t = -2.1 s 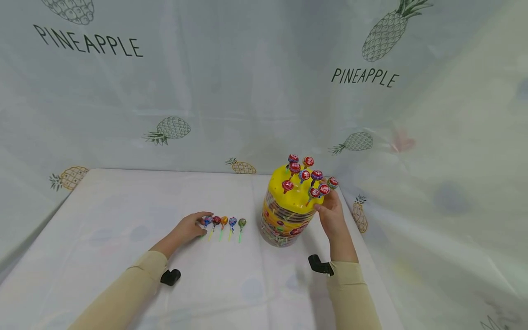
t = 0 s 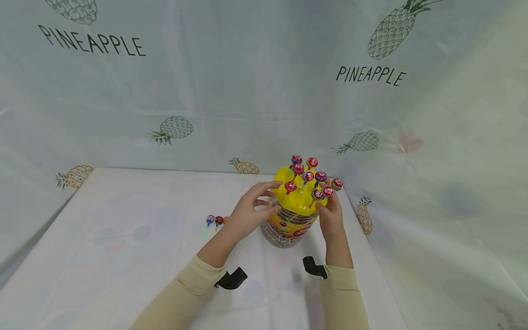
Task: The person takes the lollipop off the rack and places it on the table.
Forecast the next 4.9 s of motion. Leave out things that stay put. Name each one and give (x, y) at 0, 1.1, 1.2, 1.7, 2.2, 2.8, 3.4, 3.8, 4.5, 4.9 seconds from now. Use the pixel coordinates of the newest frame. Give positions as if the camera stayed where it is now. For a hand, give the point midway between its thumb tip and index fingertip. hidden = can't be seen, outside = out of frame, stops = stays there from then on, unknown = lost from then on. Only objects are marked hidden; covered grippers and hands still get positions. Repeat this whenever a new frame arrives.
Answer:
red lollipop with yellow stick: (290, 187) (290, 185) (287, 182) (258, 192) (229, 201) (202, 213) (200, 217) stops
left hand: (282, 196) (294, 197) (291, 195) (260, 198) (230, 205) (202, 214) (198, 219) (198, 222) stops

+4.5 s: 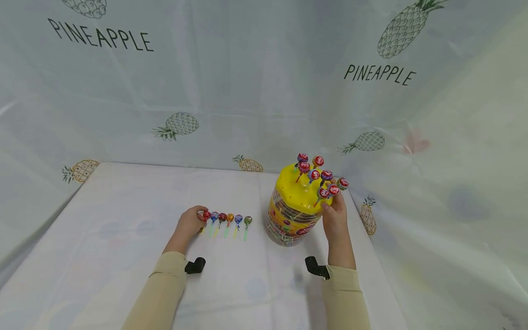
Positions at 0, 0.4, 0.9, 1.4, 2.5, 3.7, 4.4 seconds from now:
left hand: (205, 220) (206, 220) (209, 216) (213, 218) (253, 189) (305, 169) (306, 168)

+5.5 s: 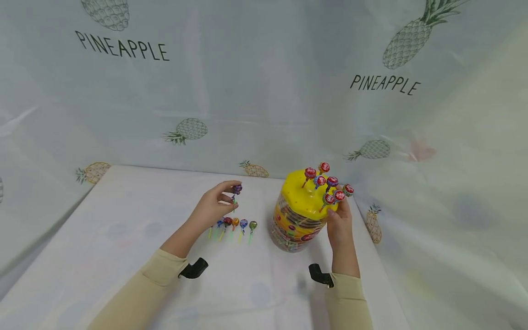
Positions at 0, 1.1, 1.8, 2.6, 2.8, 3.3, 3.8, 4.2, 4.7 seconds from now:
purple lollipop with green stick: (237, 191) (204, 218) (205, 220) stops
left hand: (239, 196) (202, 223) (203, 225) (204, 226) (205, 225) (204, 225) (204, 225) (204, 224) (212, 207)

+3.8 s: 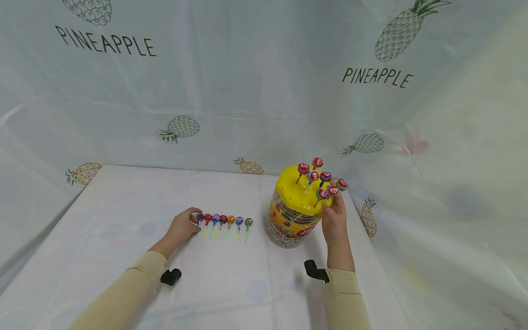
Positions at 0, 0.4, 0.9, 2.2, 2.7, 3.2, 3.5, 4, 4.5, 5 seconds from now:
red lollipop with red stick: (303, 170) (303, 170) (303, 170) (303, 170) (303, 169) (296, 161) (280, 169) (263, 203) (250, 223) (243, 241)
left hand: (199, 224) (198, 223) (206, 206) (303, 179) (310, 182) (303, 171) (286, 177) (267, 210) (252, 229) (244, 248)

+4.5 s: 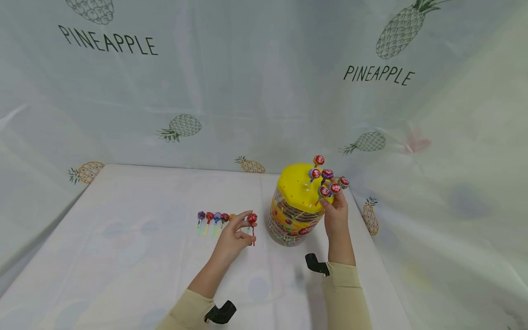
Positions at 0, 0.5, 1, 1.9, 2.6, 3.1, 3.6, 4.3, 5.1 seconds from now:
red lollipop with red stick: (252, 221) (245, 240) (245, 244) (247, 245) stops
left hand: (254, 227) (246, 247) (246, 252) (249, 254) (251, 236) (278, 190) (310, 175) (327, 174) (325, 163)

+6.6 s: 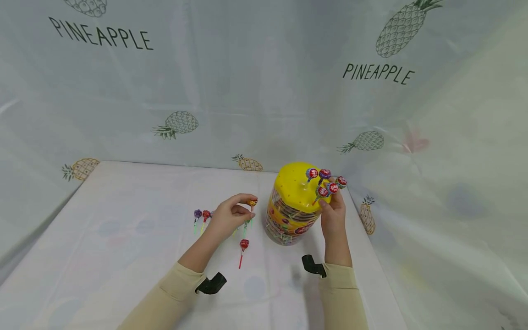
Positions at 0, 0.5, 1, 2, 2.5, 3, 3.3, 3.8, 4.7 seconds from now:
orange lollipop with green stick: (252, 204) (239, 221) (230, 234) (232, 241) (232, 241) (232, 242) (232, 242) (233, 242) hidden
left hand: (256, 209) (242, 225) (230, 238) (232, 246) (233, 246) (233, 247) (232, 246) (245, 205) (307, 186)

